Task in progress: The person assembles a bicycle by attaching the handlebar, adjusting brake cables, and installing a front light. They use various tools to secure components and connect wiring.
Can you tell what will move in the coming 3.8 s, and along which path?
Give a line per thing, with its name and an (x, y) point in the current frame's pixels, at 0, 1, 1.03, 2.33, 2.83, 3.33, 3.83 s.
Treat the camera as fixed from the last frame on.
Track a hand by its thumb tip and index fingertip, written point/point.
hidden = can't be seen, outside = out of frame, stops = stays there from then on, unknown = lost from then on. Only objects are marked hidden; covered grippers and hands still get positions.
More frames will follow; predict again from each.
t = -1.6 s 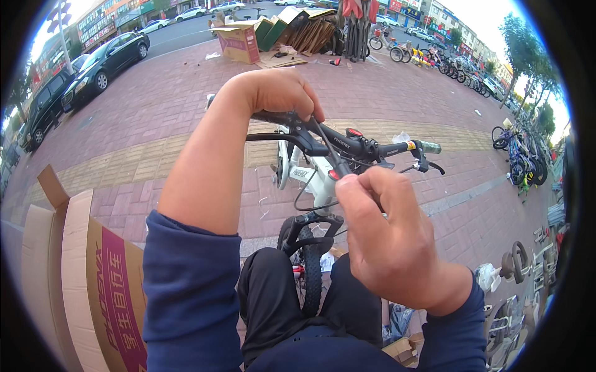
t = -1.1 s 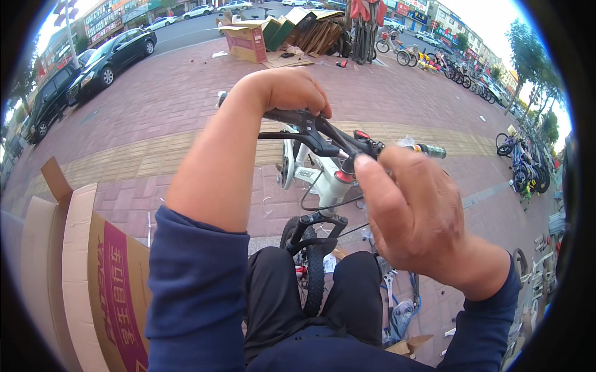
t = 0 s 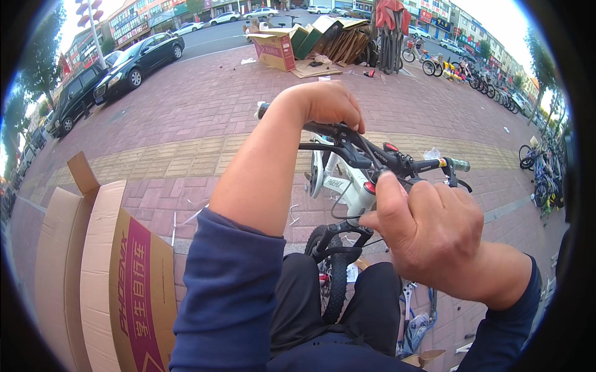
right hand: (398, 200)/(390, 189) (383, 203)/(377, 184) (381, 201)/(373, 183) (392, 200)/(385, 190) (387, 202)/(374, 185) (391, 202)/(382, 187) (392, 203)/(386, 186)

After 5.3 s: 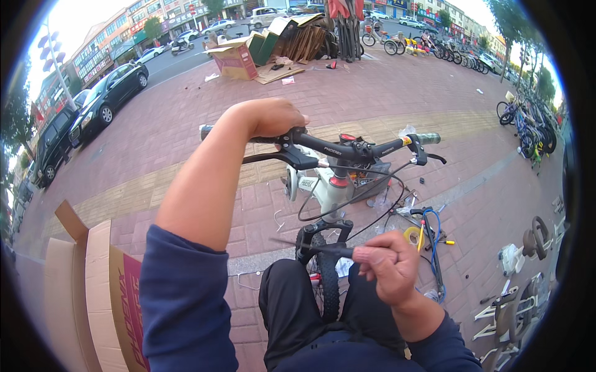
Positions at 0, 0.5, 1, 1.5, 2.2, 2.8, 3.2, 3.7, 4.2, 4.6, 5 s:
screwdriver with red handle: (337, 251) (296, 232) (282, 223) (274, 223) (270, 222) (267, 217) (265, 213) (264, 212) (272, 250) (285, 269) (343, 285)
left hand: (308, 120)/(290, 130) (293, 110)/(282, 120) (295, 119)/(284, 126) (291, 132)/(287, 127) (298, 124)/(294, 123) (297, 125)/(293, 123) (295, 125)/(290, 123) (299, 124)/(293, 124) (303, 114)/(295, 122) (288, 78)/(283, 114) (154, 83)/(189, 91)
right hand: (373, 251)/(367, 246) (323, 247)/(309, 238) (307, 239)/(296, 226) (300, 240)/(291, 227) (295, 236)/(282, 227) (295, 228)/(281, 222) (290, 218)/(277, 210) (285, 212)/(270, 214) (300, 242)/(297, 259) (312, 259)/(303, 273) (355, 292)/(340, 287)

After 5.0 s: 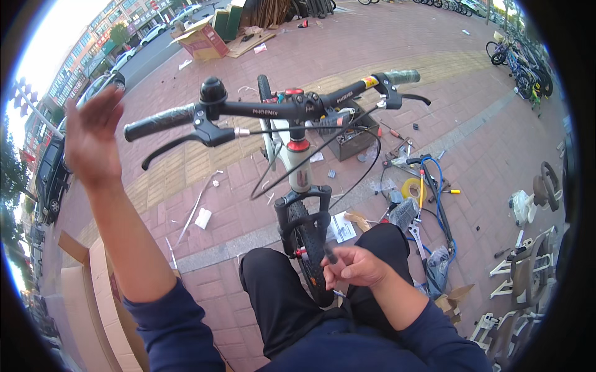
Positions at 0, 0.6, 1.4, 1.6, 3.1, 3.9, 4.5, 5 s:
white children's bicycle: (296, 163) (295, 158) (291, 161) (290, 159) (280, 169) (270, 171) (277, 164) (283, 160)
screwdriver with red handle: (332, 259) (347, 265) (331, 276) stops
yellow tire inflator with blue hose: (422, 191) (422, 191) (422, 191) (422, 191) (422, 191) (414, 195) (388, 225) (361, 284)
left hand: (76, 108)/(108, 101) (326, 254)/(317, 252) (330, 257)/(313, 249) (323, 262)/(310, 252) (288, 267)/(273, 252) (295, 268)/(280, 254) (283, 264)/(271, 245) (261, 262)/(274, 263)
right hand: (340, 270)/(323, 265) (334, 275)/(342, 280) (364, 217)/(363, 211) (377, 204)/(371, 202) (387, 305)/(391, 305) (406, 222)/(405, 218) (398, 212)/(399, 207) (306, 290)/(315, 283)

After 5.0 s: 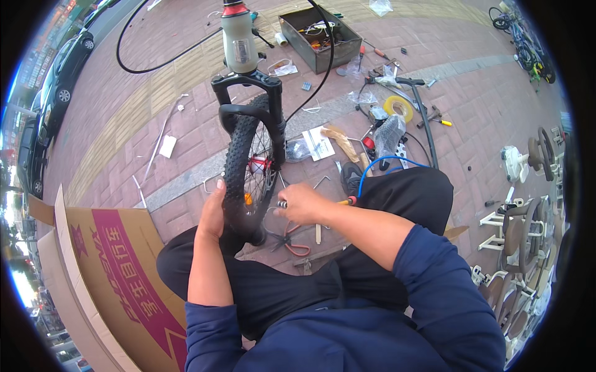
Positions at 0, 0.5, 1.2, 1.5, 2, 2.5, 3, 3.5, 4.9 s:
white children's bicycle: (240, 51) (250, 48) (254, 51) (245, 50) (246, 50) (255, 49) (247, 47) (264, 55) (262, 52)
yellow tire inflator with blue hose: (341, 203) (325, 201) (290, 161) (289, 157) (295, 158) (331, 187) (330, 197) (341, 203) (294, 213)
left hand: (218, 179)/(236, 181) (250, 195)/(257, 201) (239, 174)/(246, 181) (259, 193)/(263, 199) (245, 183)/(250, 188) (265, 185)/(271, 189) (261, 204)/(265, 206) (272, 202)/(276, 201) (269, 201)/(275, 203)
right hand: (275, 214)/(285, 206) (273, 209)/(279, 202) (278, 166)/(286, 167) (276, 163)/(284, 160) (278, 164)/(286, 163) (268, 185)/(272, 182) (271, 200)/(269, 192) (276, 197)/(272, 187) (288, 217)/(296, 218)

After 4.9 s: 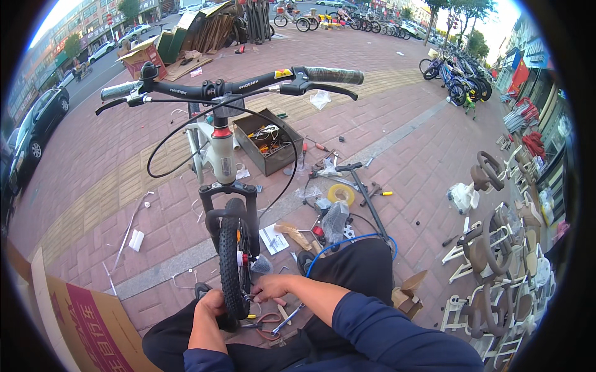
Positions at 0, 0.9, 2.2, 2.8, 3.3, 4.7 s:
white children's bicycle: (221, 160) (220, 160) (216, 154) (198, 154) stops
yellow tire inflator with blue hose: (261, 294) (262, 295) (300, 280) (289, 283) stops
right hand: (256, 301)/(263, 302) (260, 304)/(267, 304) (252, 294)/(258, 297) (243, 292)/(248, 295) stops

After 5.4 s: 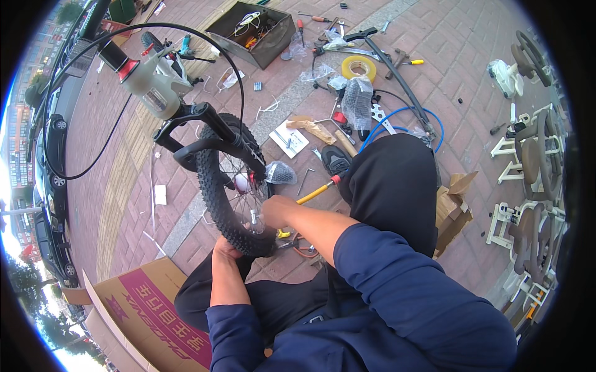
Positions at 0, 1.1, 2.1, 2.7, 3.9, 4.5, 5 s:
white children's bicycle: (155, 91) (155, 90) (156, 89) (155, 91) (156, 90) (165, 88) (176, 79)
yellow tire inflator with blue hose: (314, 193) (314, 192) (314, 192) (314, 199) (310, 194) (319, 202) (300, 210)
left hand: (246, 223)/(250, 222) (244, 223)/(247, 224) (251, 222)/(249, 225) (223, 236)/(231, 230) (222, 236)/(229, 230) (225, 234)/(230, 229) (227, 227)/(234, 224)
right hand: (263, 218)/(271, 217) (265, 218)/(272, 218) (264, 217)/(272, 217) (262, 225)/(267, 223) (266, 227)/(267, 225) (266, 223)/(272, 219) (245, 236)/(250, 217)

